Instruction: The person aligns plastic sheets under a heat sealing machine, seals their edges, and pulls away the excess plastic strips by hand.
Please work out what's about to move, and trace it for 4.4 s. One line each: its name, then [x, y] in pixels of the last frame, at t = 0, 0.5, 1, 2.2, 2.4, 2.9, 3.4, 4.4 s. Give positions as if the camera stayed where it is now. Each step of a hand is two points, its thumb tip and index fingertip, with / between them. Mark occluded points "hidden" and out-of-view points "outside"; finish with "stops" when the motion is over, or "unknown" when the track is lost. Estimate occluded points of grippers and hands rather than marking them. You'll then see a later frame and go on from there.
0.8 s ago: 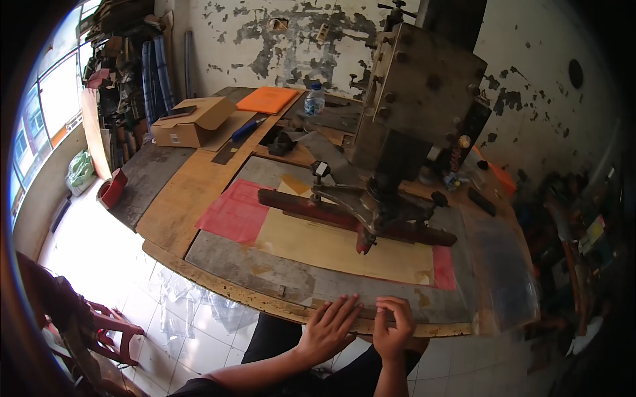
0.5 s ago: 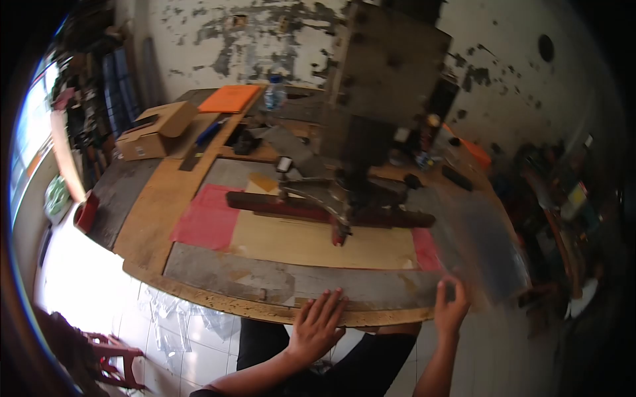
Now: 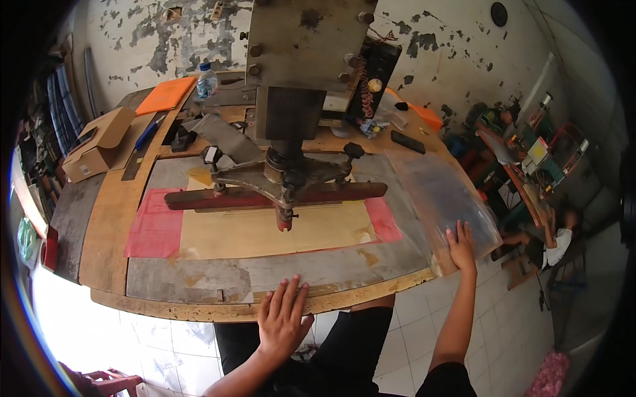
clear plastic sheet: [447, 205] [447, 205] [455, 215] [417, 299] [388, 299] [388, 325] [368, 395] [347, 388]
right hand: [447, 230]/[460, 221] [450, 232]/[460, 222] [449, 264]/[463, 244] [391, 338]/[414, 298] [371, 336]/[408, 309] [456, 301]/[462, 291] [504, 339]/[507, 336] [471, 370]/[458, 372]

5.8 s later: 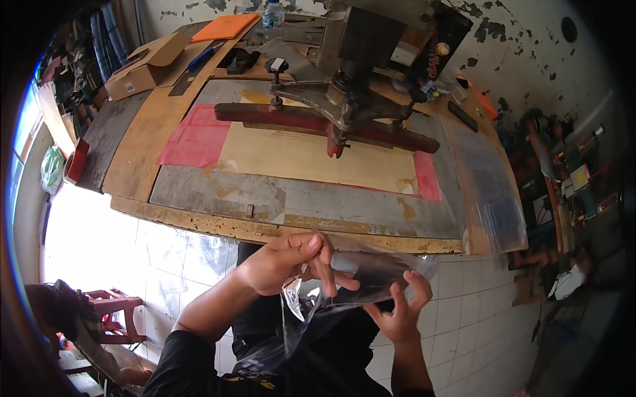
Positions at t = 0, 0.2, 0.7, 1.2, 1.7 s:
clear plastic sheet: [336, 300] [326, 297] [356, 312] [363, 310] [362, 307]
left hand: [309, 234]/[323, 264] [307, 235]/[320, 266] [351, 284]/[359, 275] [369, 284]/[371, 278] [358, 275]/[362, 270]
right hand: [360, 298]/[389, 282] [405, 282]/[408, 276] [444, 276]/[440, 277] [368, 306]/[391, 260] [373, 293]/[379, 264]

